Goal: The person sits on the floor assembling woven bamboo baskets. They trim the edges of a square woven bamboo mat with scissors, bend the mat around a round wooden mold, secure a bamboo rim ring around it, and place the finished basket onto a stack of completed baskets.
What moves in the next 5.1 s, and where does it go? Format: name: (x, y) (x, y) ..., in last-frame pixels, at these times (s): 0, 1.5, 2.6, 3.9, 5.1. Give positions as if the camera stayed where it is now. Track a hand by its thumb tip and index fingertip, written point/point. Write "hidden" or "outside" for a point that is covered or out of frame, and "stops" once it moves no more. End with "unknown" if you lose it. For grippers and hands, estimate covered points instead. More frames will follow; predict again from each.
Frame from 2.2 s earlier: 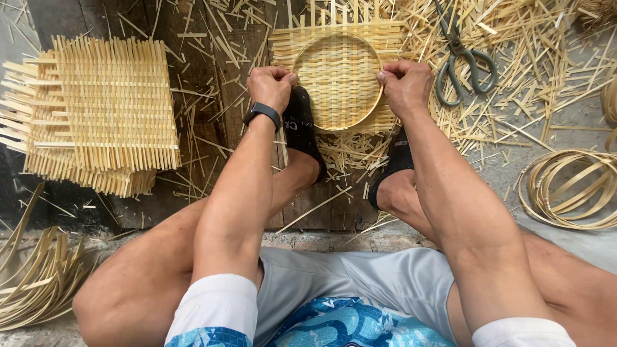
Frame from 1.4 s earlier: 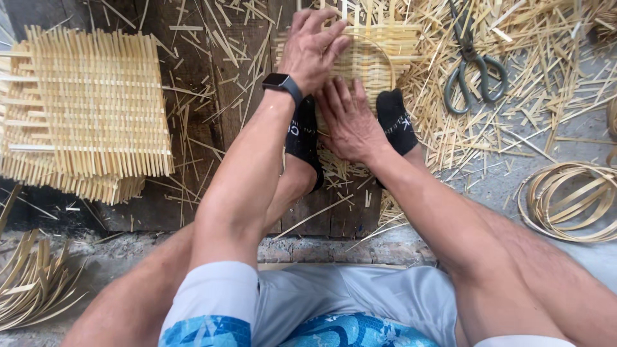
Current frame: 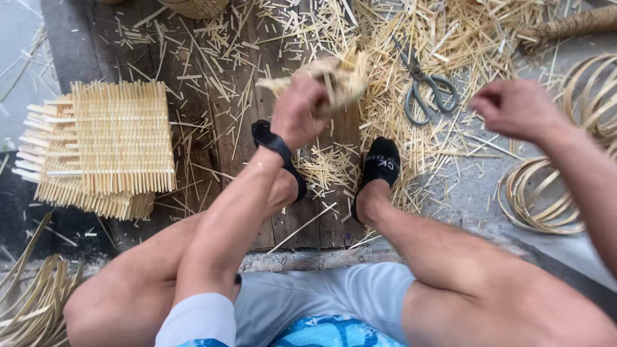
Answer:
woven bamboo mat (basket body): (323, 82) (316, 111) (320, 119) (320, 120) (326, 115)
round wooden mold: (323, 85) (317, 112) (321, 117) (322, 121) (328, 117)
large metal scissors: (421, 81) (379, 114) (376, 103) (377, 101) (373, 100)
left hand: (319, 107)/(320, 101) (335, 136)/(313, 88) (338, 140)/(318, 92) (326, 150)/(343, 116) (346, 134)/(323, 87)
right hand: (471, 106)/(476, 105) (375, 135)/(400, 122) (397, 106)/(408, 110) (385, 115)/(408, 103) (390, 111)/(407, 101)

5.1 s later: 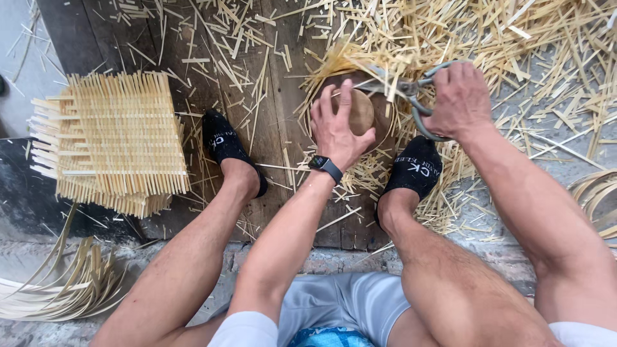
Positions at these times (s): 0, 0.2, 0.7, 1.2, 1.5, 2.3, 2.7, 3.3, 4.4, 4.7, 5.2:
woven bamboo mat (basket body): (349, 110) (348, 111) hidden hidden hidden hidden hidden hidden hidden hidden (347, 95)
bamboo rim ring: hidden (350, 113) (349, 116) (351, 117) (352, 116) (354, 113) (357, 118) (353, 117) (351, 120) (348, 112) (348, 94)
round wooden mold: (352, 112) (350, 113) (351, 116) (353, 115) (344, 103) (355, 113) (356, 122) (353, 118) (351, 116) (346, 107) (365, 98)
large metal scissors: (409, 89) (413, 90) (415, 88) (408, 86) (415, 77) (491, 67) stops
left hand: (372, 132)/(347, 77) (371, 134)/(341, 81) (375, 134)/(337, 79) (371, 145)/(367, 85) (363, 139)/(379, 76) (346, 61)/(336, 51) (364, 70)/(358, 69) (338, 66)/(328, 57) (328, 127)/(329, 127) (331, 133)/(335, 130) (335, 118)/(329, 87)
right hand: (428, 100)/(452, 90) (440, 90)/(451, 91) (432, 99)/(455, 86) (430, 101)/(450, 87) (427, 93)/(449, 79) (445, 97)/(462, 82) (392, 107)/(395, 108) (421, 87)/(415, 96) (388, 122)/(392, 122) (382, 122)/(382, 125) (373, 115)/(408, 72)

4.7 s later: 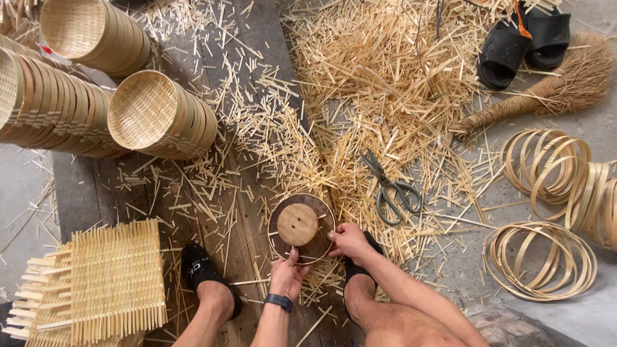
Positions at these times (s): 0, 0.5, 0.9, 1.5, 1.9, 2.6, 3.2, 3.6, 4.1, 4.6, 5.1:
woven bamboo mat (basket body): hidden (293, 214) (302, 199) (277, 203) (271, 198) (141, 107) (136, 112) stops
bamboo rim ring: (302, 229) (294, 213) (302, 198) (277, 203) (271, 198) (141, 107) (136, 112) stops
round wooden mold: (300, 227) (307, 214) (319, 201) (374, 213) (354, 232) (345, 230) (308, 208) (309, 202) (286, 213) hidden hidden
square woven bamboo mat: (113, 280) (113, 280) (113, 280) (113, 280) (113, 280) (113, 280) (113, 280) (99, 263) (107, 217) (281, 219) (280, 230)
left hand: (292, 248)/(295, 246) (288, 232)/(280, 212) (285, 205)/(288, 194) (253, 211)/(241, 208) (306, 177)/(279, 174) (154, 129)/(166, 118) (187, 210)/(139, 185) (141, 257)/(139, 260) (145, 242)/(151, 241) (257, 235)/(230, 230) (239, 246)/(237, 238)
right hand: (329, 232)/(331, 235) (315, 224)/(333, 194) (318, 217)/(330, 189) (393, 218)/(380, 210) (379, 233)/(363, 227) (366, 229)/(353, 224) (325, 216)/(320, 211) (335, 209)/(332, 207) (338, 205)/(330, 209) (313, 215)/(313, 206) (311, 226)/(324, 211)

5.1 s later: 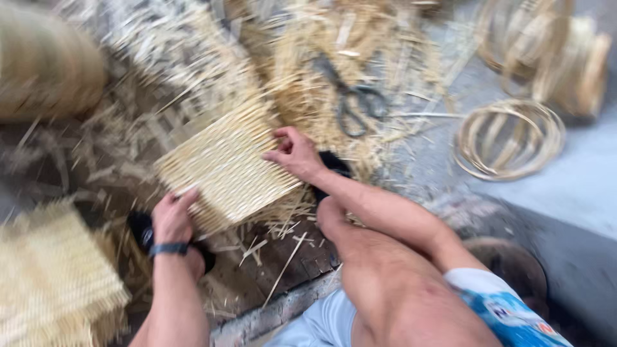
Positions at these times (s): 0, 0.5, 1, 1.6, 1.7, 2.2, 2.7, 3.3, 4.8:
bamboo rim ring: hidden (502, 143) (375, 111) (317, 216) (305, 212) (271, 230) (271, 230) (233, 175) (239, 151)
left hand: (195, 192)/(191, 183) (136, 203)/(114, 204) (285, 136)/(299, 126) (271, 174)/(214, 124) (314, 207)/(267, 152) (252, 211)/(203, 114) (158, 165)/(216, 201) (142, 161)/(168, 161) (204, 167)/(196, 164)
right hand: (269, 152)/(280, 131) (525, 145)/(522, 147) (427, 80)/(424, 97) (279, 177)/(270, 173) (294, 179)/(282, 161) (254, 180)/(247, 188) (218, 191)/(210, 188) (253, 91)/(244, 111) (270, 129)/(269, 121)

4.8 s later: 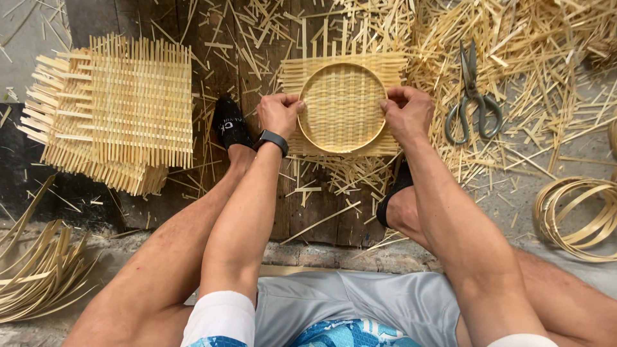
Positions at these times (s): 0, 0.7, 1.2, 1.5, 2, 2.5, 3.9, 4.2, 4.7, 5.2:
round wooden mold: hidden hidden hidden hidden hidden hidden hidden (357, 82) (346, 107) (360, 92)
large metal scissors: (471, 96) (471, 96) (471, 96) (471, 96) (471, 96) (471, 96) (471, 96) (471, 96) (456, 112) (439, 138)
square woven bamboo mat: (342, 104) (342, 104) (342, 104) (342, 104) (342, 104) (357, 94) (347, 119) (368, 89) (358, 106) (369, 85)
bamboo rim ring: (342, 108) (343, 108) (342, 106) (343, 107) (342, 105) (352, 105) (341, 117) (362, 87) (346, 107) (360, 92)
left hand: (301, 104)/(296, 97) (300, 105)/(291, 99) (300, 102)/(297, 98) (302, 103)/(297, 99) (303, 98)/(300, 94) (342, 60)/(343, 54) (347, 87)/(331, 75) (360, 122)/(357, 118) (370, 112)/(350, 78) (377, 116)/(379, 72)
right hand: (385, 103)/(388, 96) (385, 104)/(388, 105) (384, 102)/(386, 99) (385, 103)/(386, 99) (383, 96)/(389, 92) (321, 151)/(319, 107) (439, 68)/(423, 60) (501, 120)/(511, 109) (450, 138)/(462, 128) (427, 155)/(448, 152)

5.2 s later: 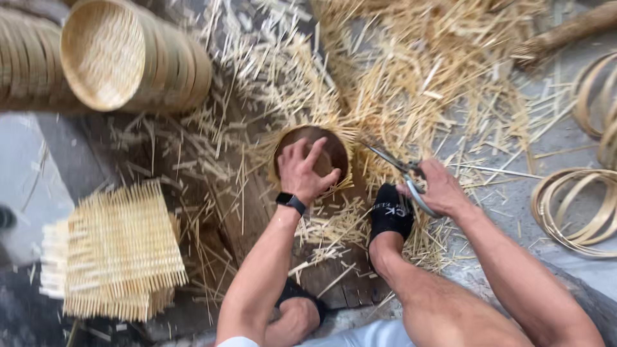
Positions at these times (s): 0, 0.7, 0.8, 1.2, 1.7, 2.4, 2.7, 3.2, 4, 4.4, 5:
round wooden mold: (312, 159) (323, 162) (324, 161) (320, 161) (324, 165) (324, 170) (315, 166) (322, 169) stops
large metal scissors: (405, 171) (375, 137) (375, 134) (375, 134) (367, 135) (364, 137) (373, 140) (364, 140) (365, 141) (362, 140) (369, 137)
square woven bamboo mat: (312, 159) (323, 162) (323, 161) (320, 161) (323, 165) (322, 170) (314, 166) (321, 167) (323, 167) hidden hidden
bamboo rim ring: (312, 159) (323, 162) (324, 161) (320, 161) (324, 165) (324, 170) (315, 166) (322, 169) stops
left hand: (336, 174)/(323, 139) (342, 184)/(327, 147) (340, 183)/(330, 145) (338, 185)/(313, 139) (341, 179)/(320, 141) (333, 193)/(337, 153) (345, 176)/(302, 140) (335, 196)/(335, 147) (339, 197)/(334, 148) (343, 188)/(329, 146) (346, 193)/(331, 147)
right hand: (399, 190)/(420, 179) (401, 138)/(411, 139) (387, 143)/(404, 131) (392, 139)/(405, 133) (385, 146)/(400, 128) (389, 147)/(403, 132) (386, 143)/(399, 135) (384, 148)/(400, 140) (386, 150)/(398, 140) (391, 147)/(399, 140) (386, 148)/(405, 130)

